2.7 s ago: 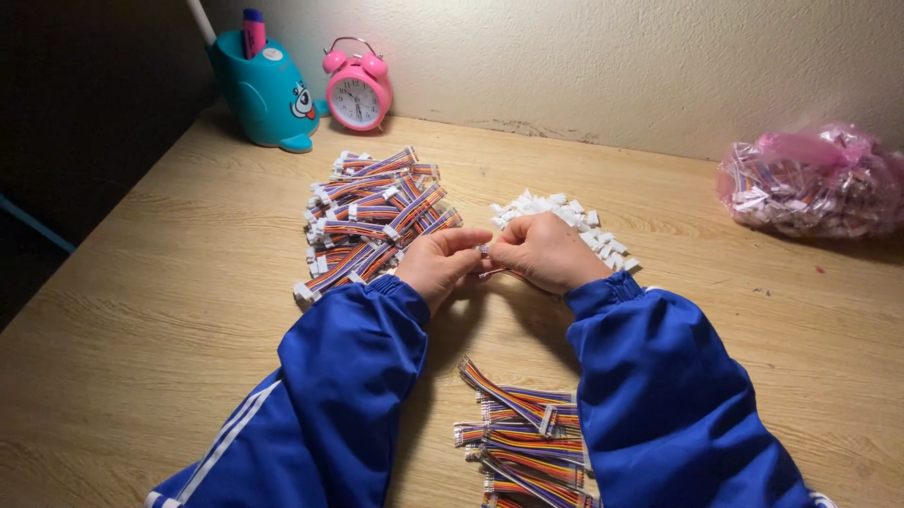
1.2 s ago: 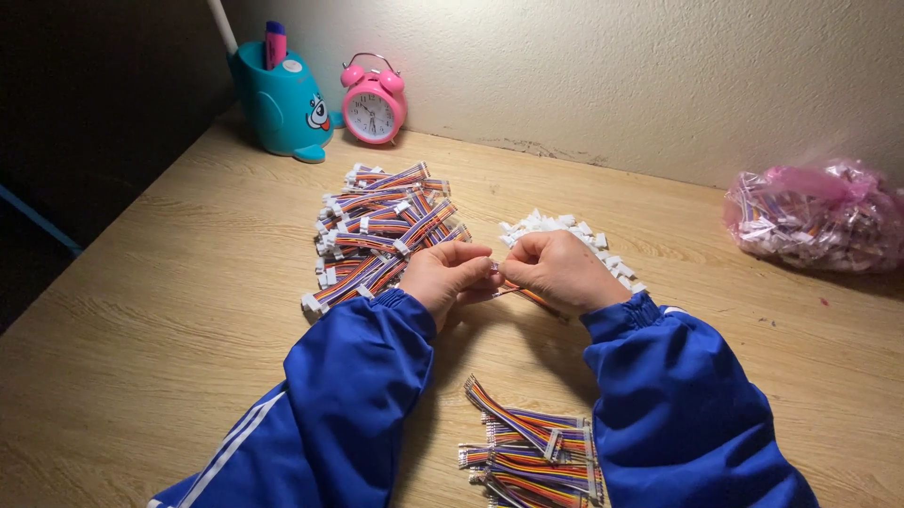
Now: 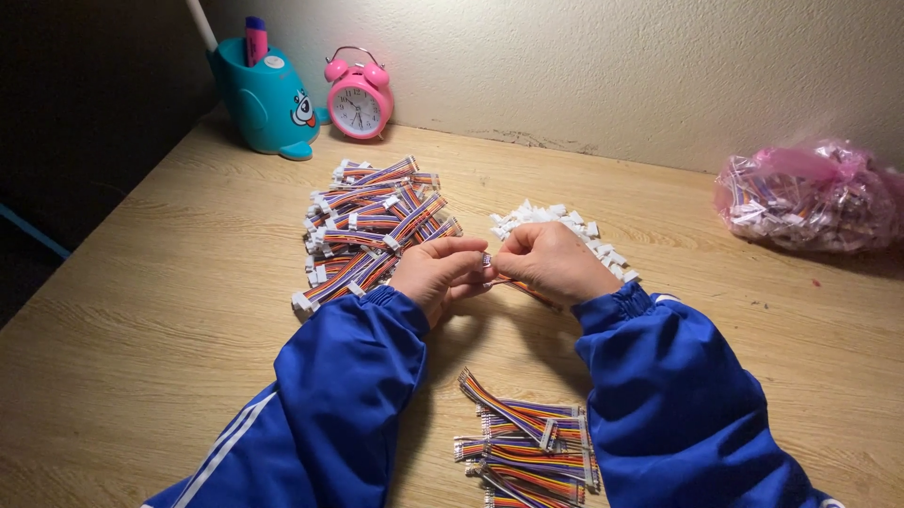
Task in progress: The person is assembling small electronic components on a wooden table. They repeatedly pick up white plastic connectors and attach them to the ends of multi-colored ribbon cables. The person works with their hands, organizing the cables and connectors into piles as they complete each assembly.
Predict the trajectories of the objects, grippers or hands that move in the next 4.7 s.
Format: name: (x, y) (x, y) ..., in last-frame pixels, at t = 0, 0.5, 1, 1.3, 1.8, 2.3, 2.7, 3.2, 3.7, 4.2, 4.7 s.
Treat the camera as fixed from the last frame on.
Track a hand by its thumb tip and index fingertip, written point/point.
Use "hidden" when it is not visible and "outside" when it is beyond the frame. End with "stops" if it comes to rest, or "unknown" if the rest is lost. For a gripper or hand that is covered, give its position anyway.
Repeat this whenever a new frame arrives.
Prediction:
multi-colored ribbon cable: (501, 277) (503, 280) (501, 275) (501, 275) (500, 276) (497, 274) (496, 279) (496, 277) (495, 268) (492, 266) (494, 259)

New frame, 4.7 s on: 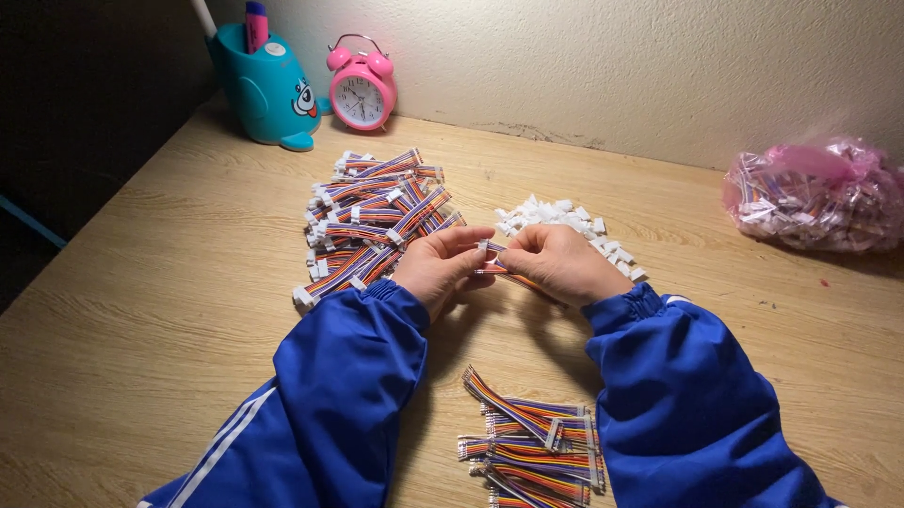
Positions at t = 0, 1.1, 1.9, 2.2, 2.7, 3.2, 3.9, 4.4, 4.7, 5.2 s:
multi-colored ribbon cable: (499, 254) (502, 260) (502, 262) (501, 263) (499, 259) (498, 259) (499, 263) (511, 246) (522, 251) (523, 248)
left hand: (489, 255)/(493, 229) (494, 263)/(498, 240) (489, 253)/(493, 240) (491, 257)/(495, 244) (489, 254)/(492, 241) (487, 249)/(489, 237) (492, 254)/(493, 244) (469, 226)/(477, 224) (495, 246)/(496, 255) (491, 242)/(493, 249)
right hand: (496, 269)/(506, 267) (498, 267)/(502, 262) (503, 265)/(506, 265) (501, 259)/(506, 259) (501, 256)/(501, 258) (497, 259)/(500, 262) (500, 256)/(499, 259) (531, 249)/(530, 251) (543, 240)/(546, 240) (545, 239)/(546, 236)

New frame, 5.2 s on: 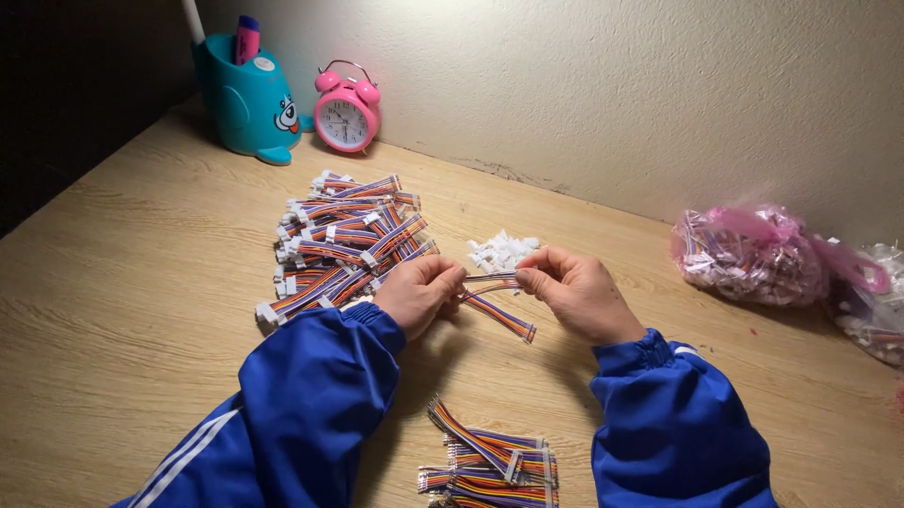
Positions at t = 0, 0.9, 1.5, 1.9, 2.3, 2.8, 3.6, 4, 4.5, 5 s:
multi-colored ribbon cable: (494, 281) (503, 290) (476, 256) (469, 263) (471, 261) (469, 263) (466, 261) (470, 261) (477, 261) (481, 263)
small white plastic connector: hidden hidden (438, 243) (430, 250) (428, 247) (427, 245) (420, 240) (428, 238) (435, 239) hidden
left hand: (464, 273)/(465, 280) (481, 293)/(479, 297) (495, 273)/(488, 272) (478, 261)/(480, 272) (475, 257)/(478, 269) (476, 267)/(475, 279) (474, 260)/(476, 273) (461, 255)/(464, 262) (454, 247)/(457, 251) (448, 240)/(448, 242)
right hand: (516, 274)/(517, 271) (525, 280)/(521, 274) (497, 269)/(508, 261) (491, 273)/(502, 272) (495, 270)/(499, 281) (489, 273)/(493, 289) (483, 280)/(489, 289) (490, 275)/(496, 291) (499, 271)/(504, 290) (500, 273)/(505, 292)

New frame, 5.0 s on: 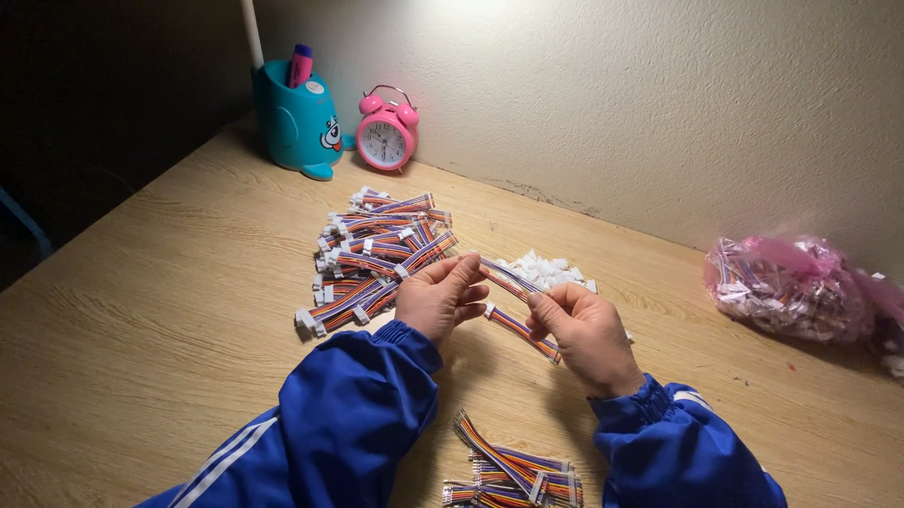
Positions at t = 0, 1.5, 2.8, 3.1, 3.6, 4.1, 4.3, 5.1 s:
multi-colored ribbon cable: (510, 281) (503, 279) (512, 289) (520, 293) stops
small white plastic connector: hidden (462, 256) (495, 279) (510, 283) stops
left hand: (479, 258)/(478, 260) (491, 267)/(491, 278) (510, 292)/(504, 299) (519, 287)/(507, 290) (509, 279)/(503, 289) (502, 292)/(499, 298) (497, 288)/(497, 296) (497, 281)/(500, 287)
right hand: (529, 292)/(533, 311) (530, 291)/(535, 309) (511, 298)/(511, 304) (515, 300)/(519, 310) (524, 299)/(528, 311) (522, 307)/(526, 316) (515, 307)/(518, 315) (518, 301)/(523, 309)

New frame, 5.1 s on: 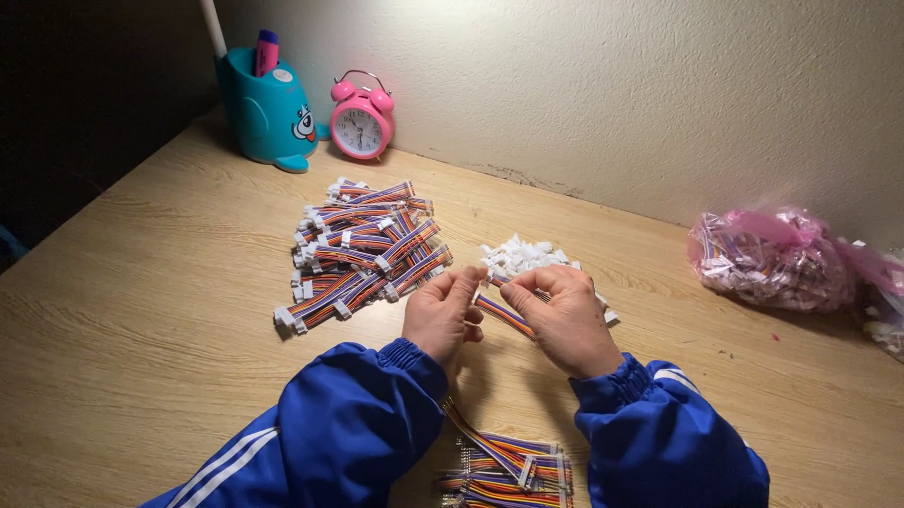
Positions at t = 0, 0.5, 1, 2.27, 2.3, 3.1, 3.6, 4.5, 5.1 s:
multi-colored ribbon cable: (506, 284) (513, 281) (518, 283) (466, 262) (465, 262) (466, 263) stops
small white plastic connector: (490, 274) (497, 270) (497, 275) (447, 258) (447, 259) (449, 260) stops
left hand: (480, 268)/(484, 274) (469, 297)/(491, 265) (479, 268)/(485, 272) (440, 248)/(450, 245) (439, 248)/(450, 245) (441, 252)/(451, 248) (442, 254)/(452, 250) (455, 272)/(458, 253) (456, 275)/(458, 258)
right hand: (501, 287)/(508, 295) (511, 283)/(516, 294) (509, 284)/(516, 295) (466, 277)/(469, 279) (466, 277)/(469, 279) (471, 280)/(473, 281) stops

